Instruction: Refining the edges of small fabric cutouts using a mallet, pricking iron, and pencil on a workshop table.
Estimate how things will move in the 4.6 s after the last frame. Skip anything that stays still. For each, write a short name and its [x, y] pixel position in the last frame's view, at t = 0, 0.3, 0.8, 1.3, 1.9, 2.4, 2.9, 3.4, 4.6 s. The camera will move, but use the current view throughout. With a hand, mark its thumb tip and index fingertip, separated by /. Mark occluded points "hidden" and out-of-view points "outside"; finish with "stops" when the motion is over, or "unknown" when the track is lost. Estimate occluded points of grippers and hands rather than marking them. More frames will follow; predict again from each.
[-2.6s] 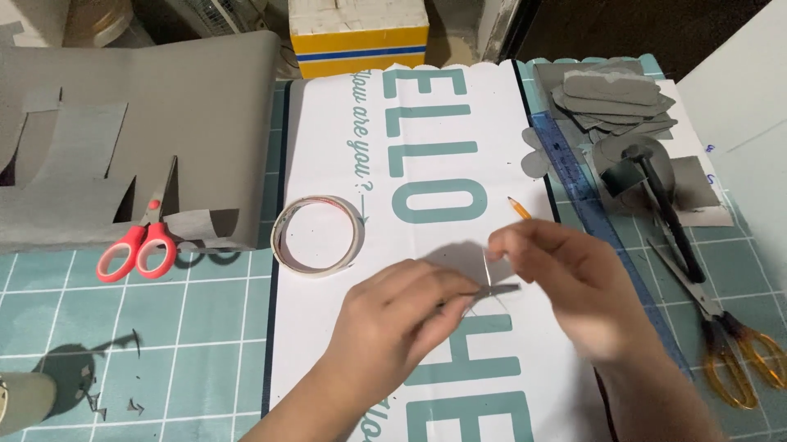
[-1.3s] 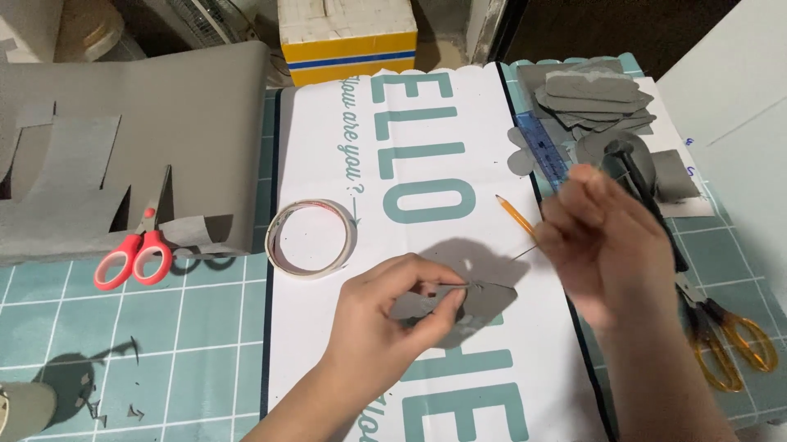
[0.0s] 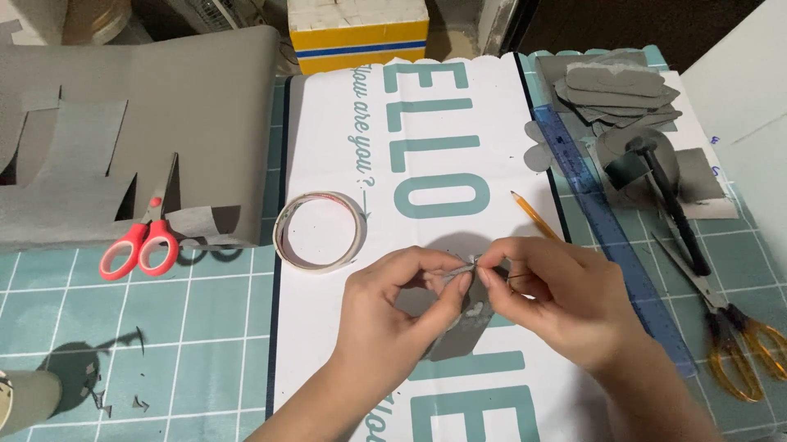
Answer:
gray fabric cutout with clover decorations: [460, 309] [460, 308] [457, 302] [453, 294] [467, 297] [487, 329] [472, 302] [459, 296] [455, 298]
sewing needle with thread: [477, 265] [482, 265] [482, 270] [480, 269] hidden hidden [631, 201] [545, 232] [481, 255]
left hand: [463, 282]/[465, 274] [460, 281]/[461, 270] [465, 287]/[462, 273] [463, 284]/[463, 275] [467, 289]/[461, 282] [485, 307]/[482, 297] [459, 275]/[468, 256] [450, 265]/[461, 246] [454, 266]/[455, 260]
right hand: [490, 275]/[495, 278] [495, 282]/[503, 274] [491, 280]/[500, 272] [496, 277]/[499, 279] [587, 237]/[616, 248] [658, 195]/[672, 234] [626, 202]/[634, 209] [556, 242]/[541, 230] [502, 273]/[504, 265]

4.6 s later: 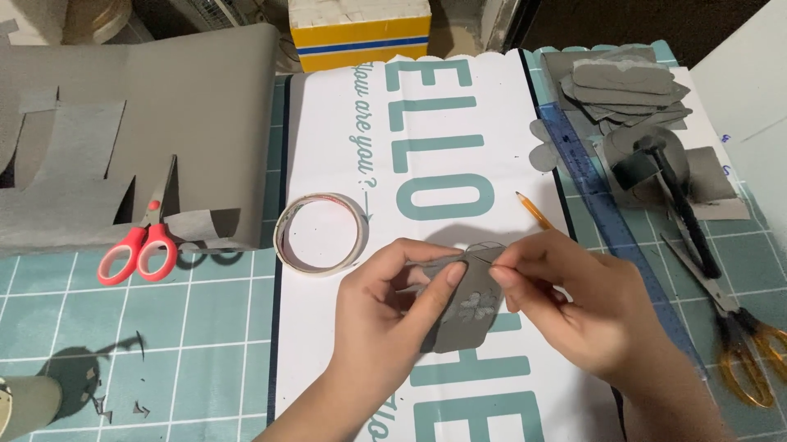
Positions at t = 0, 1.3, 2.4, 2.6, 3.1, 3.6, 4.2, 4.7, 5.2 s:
gray fabric cutout with clover decorations: [457, 304] [424, 345] [438, 332] [444, 337] [456, 339] [476, 335] [460, 331] [466, 333] [455, 324]
sewing needle with thread: [484, 259] [463, 299] [477, 284] [476, 287] [480, 282] [500, 278] [480, 267] [486, 271] hidden
left hand: [457, 272]/[458, 264] [454, 285]/[457, 300] [450, 262]/[446, 284] [453, 267]/[450, 283] [460, 272]/[458, 275] [488, 305]/[483, 273] [471, 293]/[468, 263] [475, 297]/[473, 271] [462, 283]/[457, 257]
right hand: [506, 278]/[508, 269] [468, 303]/[477, 308] [491, 278]/[494, 286] [489, 277]/[494, 288] [493, 282]/[496, 287] [512, 278]/[516, 284] [511, 283]/[494, 278] [508, 280]/[500, 281] [493, 280]/[490, 269]

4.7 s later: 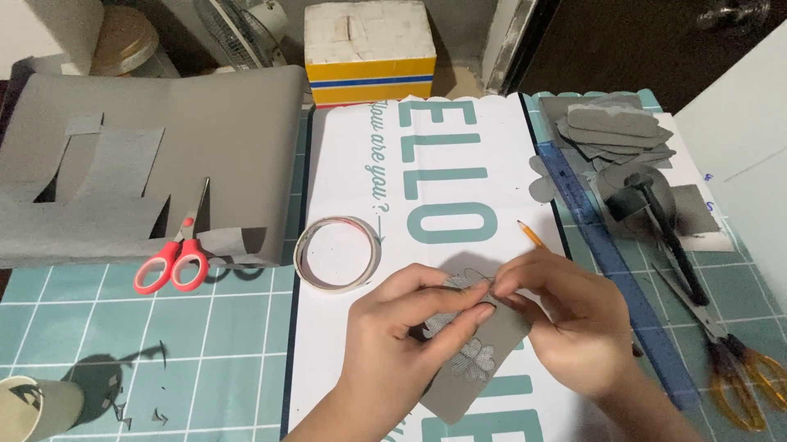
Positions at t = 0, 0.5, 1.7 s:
gray fabric cutout with clover decorations: [473, 345] [463, 337] [469, 306]
sewing needle with thread: [491, 290] hidden [612, 274]
left hand: [482, 311]/[481, 287] [471, 298]/[466, 274] [466, 290]/[458, 286]
right hand: [511, 299]/[504, 299] [497, 299]/[494, 287] [615, 272]/[612, 282]

